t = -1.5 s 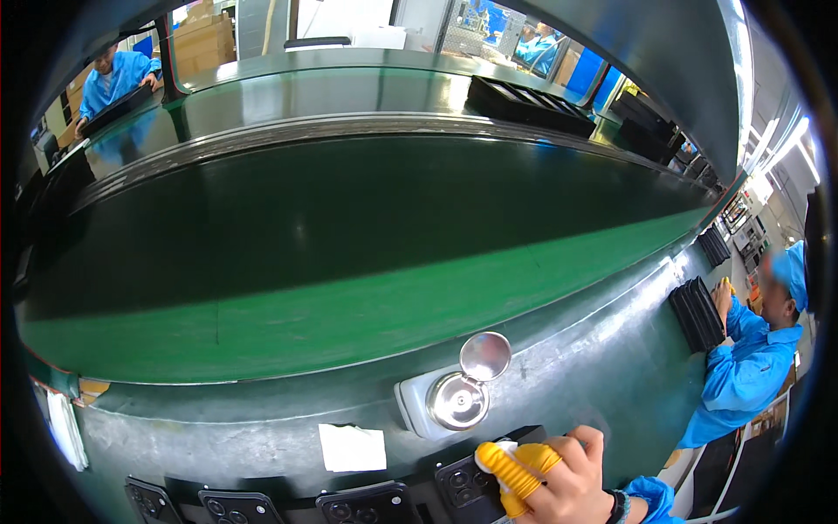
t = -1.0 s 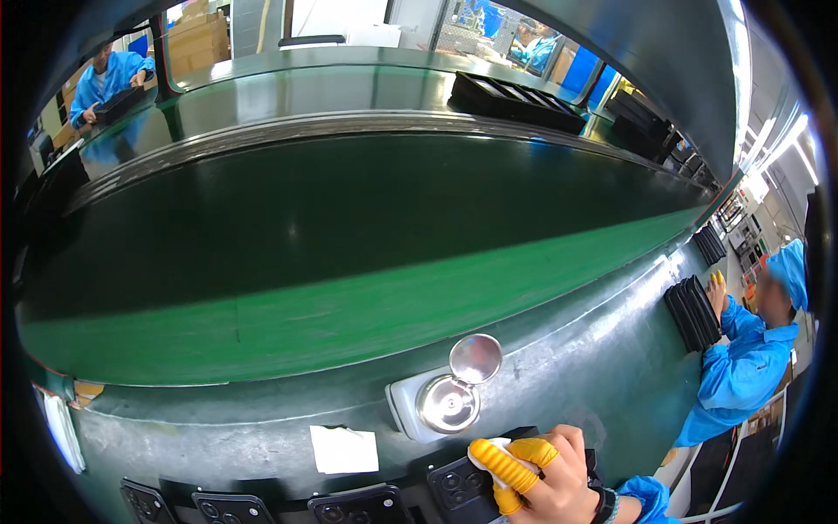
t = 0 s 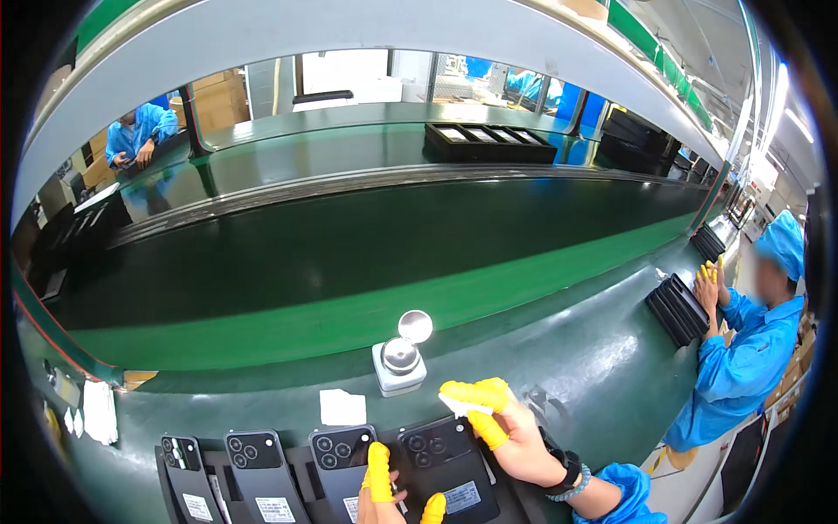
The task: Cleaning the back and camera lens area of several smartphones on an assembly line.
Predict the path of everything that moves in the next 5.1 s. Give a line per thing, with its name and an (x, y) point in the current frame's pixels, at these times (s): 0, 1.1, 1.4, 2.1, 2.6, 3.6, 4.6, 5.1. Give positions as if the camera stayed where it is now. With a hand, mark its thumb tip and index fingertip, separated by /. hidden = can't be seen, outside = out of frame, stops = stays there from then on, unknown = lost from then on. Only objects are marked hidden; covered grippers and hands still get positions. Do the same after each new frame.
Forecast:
dark smartphone: (449, 474) outside outside outside outside outside outside outside
white cleaning wipe: (463, 405) (403, 438) (394, 436) (386, 445) (392, 489) (409, 491) (408, 492) (410, 463)
left hand: (445, 503)/(390, 455) outside/(384, 489) outside/(380, 490) outside/(375, 483) outside/(378, 486) stops
right hand: (470, 420)/(455, 392) (407, 460)/(391, 417) (401, 460)/(386, 418) (398, 461)/(373, 427) (451, 510)/(398, 508) outside/(404, 517) (450, 518)/(392, 512) (454, 492)/(395, 485)

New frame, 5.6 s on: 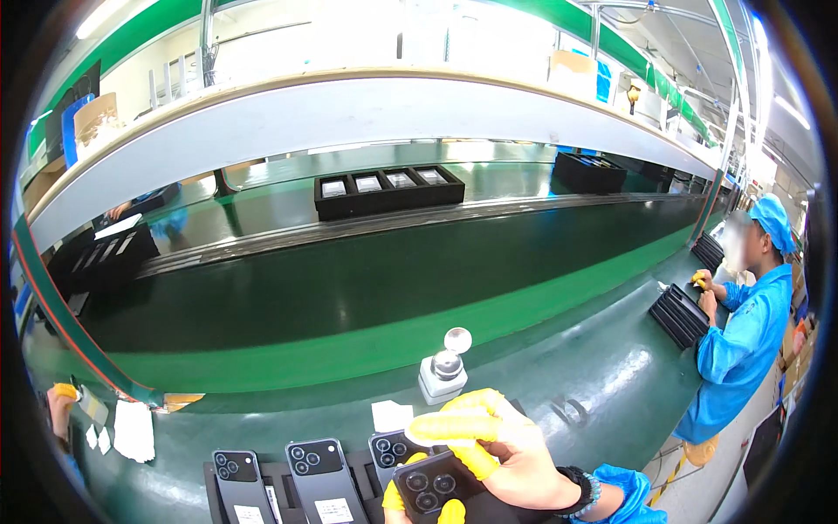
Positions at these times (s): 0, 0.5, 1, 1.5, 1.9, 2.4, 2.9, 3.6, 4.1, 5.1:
dark smartphone: (452, 500) (449, 512) (449, 513) (455, 504) (459, 498) (468, 496) stops
white cleaning wipe: (436, 434) (417, 459) (427, 446) (448, 428) (435, 520) (428, 523) (424, 521) (426, 521) (427, 519) (433, 520)
left hand: (459, 501)/(418, 466) (408, 498)/(426, 485) (413, 504)/(425, 480) (475, 513)/(422, 466) (460, 515)/(426, 481) (418, 480)/(427, 463) (413, 472)/(429, 460) outside/(444, 513) outside/(450, 516) outside/(461, 517)
right hand: (447, 446)/(422, 429) (437, 468)/(410, 455) (438, 458)/(414, 444) (455, 443)/(437, 425) outside outside outside outside outside outside

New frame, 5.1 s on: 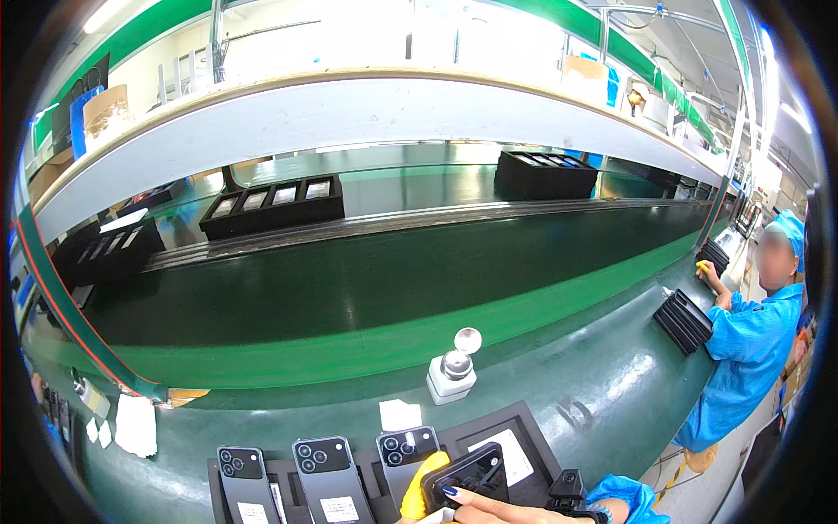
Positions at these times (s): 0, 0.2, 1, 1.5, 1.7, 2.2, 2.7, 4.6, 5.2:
dark smartphone: (471, 498) (463, 497) (454, 497) (464, 496) (463, 496) (464, 497) (451, 494) hidden hidden
white cleaning wipe: (440, 517) (430, 521) (423, 521) (420, 521) (418, 521) (419, 516) (442, 506) (428, 517) (430, 519)
left hand: outside/(465, 515) outside/(456, 514) outside/(446, 495) (417, 475)/(429, 462) (415, 465)/(431, 456) (432, 506)/(430, 487) (446, 506)/(402, 464) unknown

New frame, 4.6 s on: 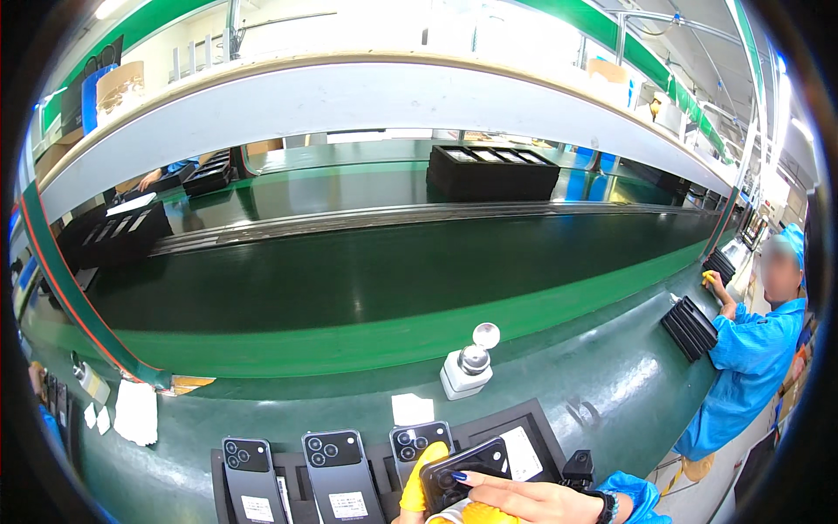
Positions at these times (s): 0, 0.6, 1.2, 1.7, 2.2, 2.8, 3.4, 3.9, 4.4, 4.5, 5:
white cleaning wipe: (452, 515) (454, 516) (538, 457) (531, 419) (486, 468) (489, 455) (477, 466) (518, 445) (510, 450) (502, 454) (492, 458)
right hand: outside outside (535, 466)/(522, 453) (555, 424)/(539, 407) (512, 500)/(489, 465) (527, 482)/(490, 464) (526, 492)/(477, 480) (552, 462)/(502, 459) (539, 469)/(493, 465) (531, 475)/(484, 471) (532, 493)/(486, 477)

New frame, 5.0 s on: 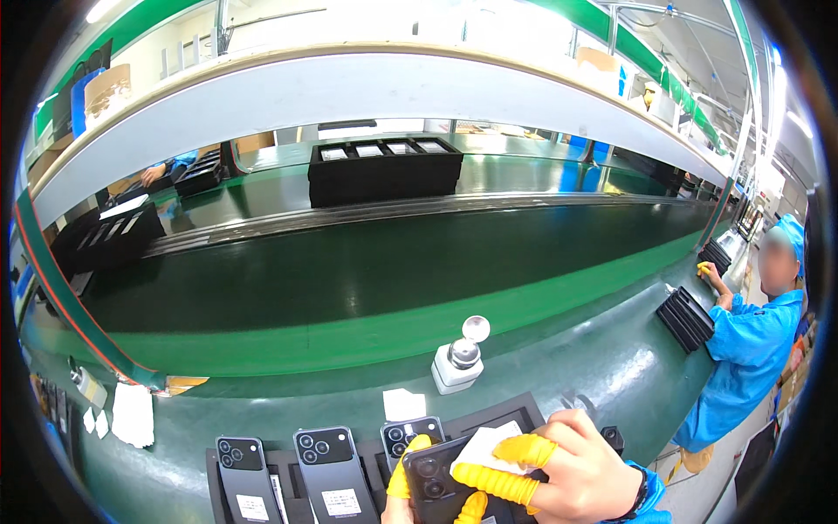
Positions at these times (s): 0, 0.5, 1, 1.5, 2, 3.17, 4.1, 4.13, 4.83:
dark smartphone: (458, 494) (455, 494) (454, 493) (453, 492) (462, 494) (478, 504) stops
white cleaning wipe: (484, 455) (501, 441) (530, 415) (459, 471) (509, 443) hidden hidden hidden hidden
left hand: (482, 499)/(431, 457) (475, 501)/(422, 460) (478, 501)/(418, 459) (478, 505)/(417, 460) (480, 500)/(431, 462) (478, 484)/(464, 450) outside/(458, 470) outside/(460, 470) (485, 522)/(463, 464)
right hand: (526, 491)/(478, 474) (535, 471)/(485, 462) (557, 439)/(513, 430) (511, 506)/(458, 494) (545, 481)/(505, 457) outside outside outside outside

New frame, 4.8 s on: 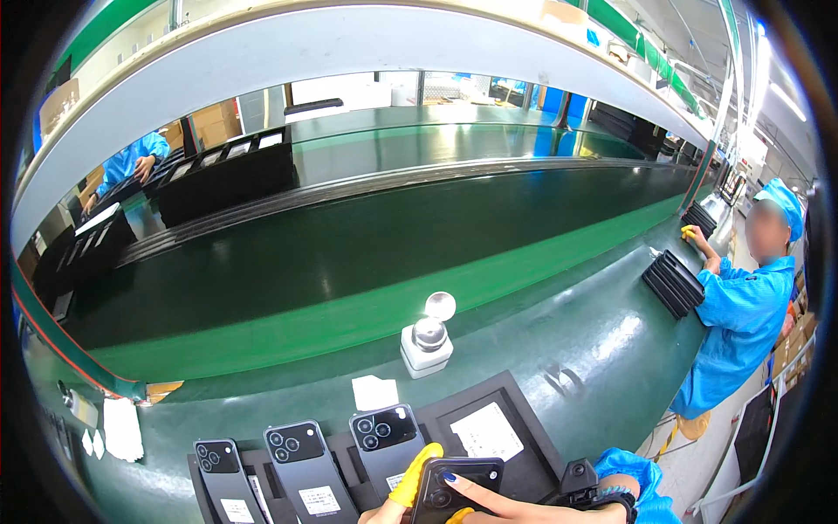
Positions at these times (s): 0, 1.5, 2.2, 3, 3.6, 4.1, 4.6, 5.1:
dark smartphone: (454, 506) (454, 506) (447, 501) (428, 512) (432, 506) hidden hidden hidden
white cleaning wipe: hidden hidden (433, 455) (441, 439) (439, 433) (431, 500) outside outside
left hand: (461, 521)/(431, 460) (445, 484)/(436, 453) (445, 473)/(428, 430) (456, 517)/(395, 456) (458, 510)/(400, 450) unknown
right hand: outside outside (486, 492)/(427, 475) (473, 467)/(430, 452) (465, 460)/(422, 447) outside/(428, 509) outside outside

